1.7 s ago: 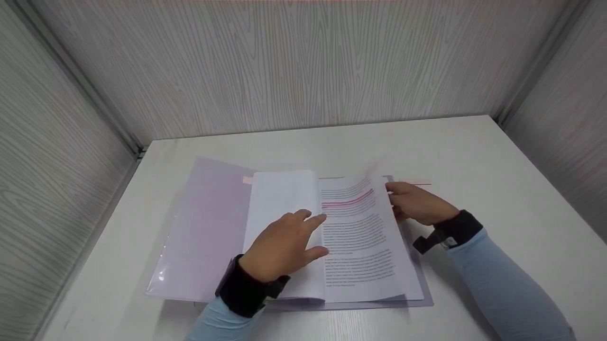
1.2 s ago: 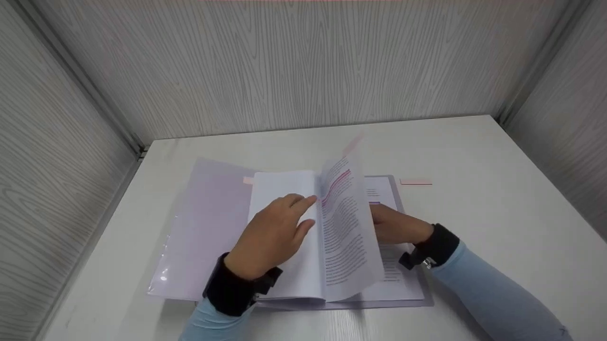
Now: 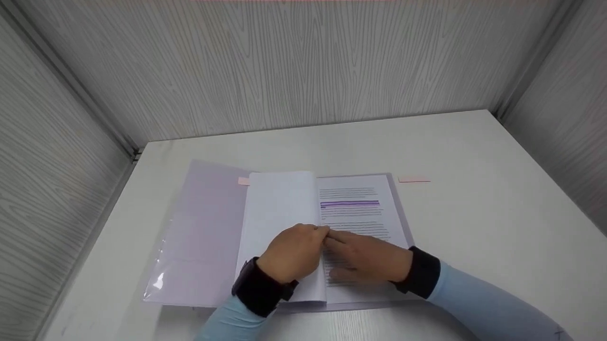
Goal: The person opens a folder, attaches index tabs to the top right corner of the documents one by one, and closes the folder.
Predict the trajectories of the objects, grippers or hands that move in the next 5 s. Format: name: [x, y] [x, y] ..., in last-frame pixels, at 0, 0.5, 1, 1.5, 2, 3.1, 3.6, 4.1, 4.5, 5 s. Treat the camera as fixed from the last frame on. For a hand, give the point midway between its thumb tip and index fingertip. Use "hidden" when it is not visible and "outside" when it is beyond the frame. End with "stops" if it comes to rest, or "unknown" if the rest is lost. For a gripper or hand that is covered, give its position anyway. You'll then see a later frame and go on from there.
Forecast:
pad of pink index tabs: [414, 179] [414, 179] [414, 179] [414, 179] [411, 180] [411, 178] [368, 191] [345, 219] stops
left hand: [318, 233] [314, 228] [316, 228] [315, 228] [317, 222] [315, 214] [320, 202] [332, 216] stops
right hand: [319, 251] [318, 252] [320, 253] [339, 224] [410, 173] [412, 174] [375, 188] [356, 213] stops

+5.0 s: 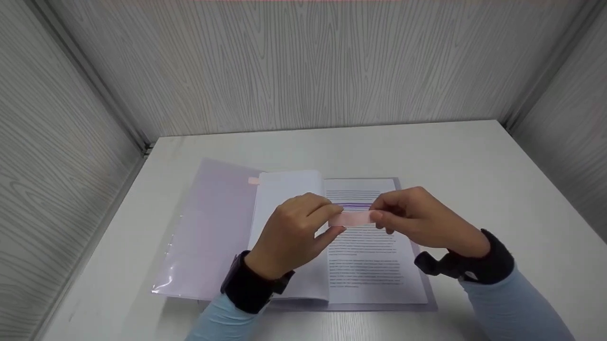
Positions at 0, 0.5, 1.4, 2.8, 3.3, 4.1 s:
pad of pink index tabs: [353, 219] [352, 225] [365, 229] [363, 222] [366, 212] [410, 166]
pink index tab: hidden hidden hidden [347, 219] [339, 211] [331, 202]
left hand: [338, 214] [344, 221] [350, 223] [342, 216] [327, 204] [322, 200]
right hand: [367, 215] [365, 221] [352, 225] [348, 221] [355, 212] [404, 166]

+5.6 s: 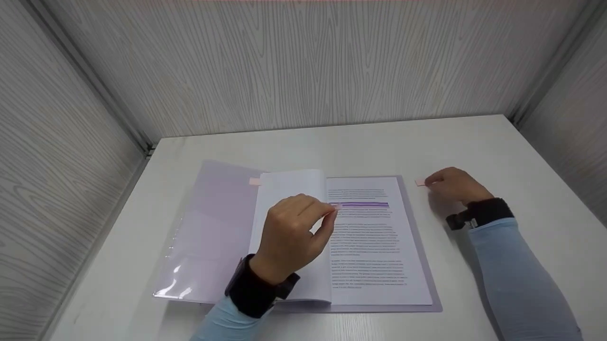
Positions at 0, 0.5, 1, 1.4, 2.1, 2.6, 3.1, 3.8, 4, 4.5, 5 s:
pink index tab: [337, 207] [338, 208] [337, 211] [338, 223] [352, 231] [360, 218] [359, 215] [358, 226] [354, 227] [372, 197] [388, 191]
left hand: [330, 206] [330, 207] [329, 210] [329, 224] [344, 237] [342, 217] [338, 210] [348, 221] [349, 221] [366, 254] [369, 281]
right hand: [422, 177] [418, 179] [410, 163] [371, 198] [346, 225] [367, 206] [370, 205] [357, 217] [354, 220] [366, 190] [382, 178]

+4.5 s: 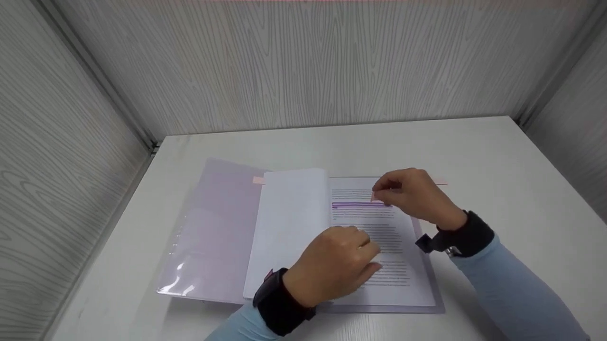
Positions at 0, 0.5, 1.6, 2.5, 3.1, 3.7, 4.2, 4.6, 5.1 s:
pink index tab: [376, 197] [392, 191] stops
left hand: [370, 254] [372, 282] [364, 290] stops
right hand: [370, 190] [386, 179] [381, 183] [382, 184] [384, 185] [383, 183] [382, 184] [384, 184] [387, 182]

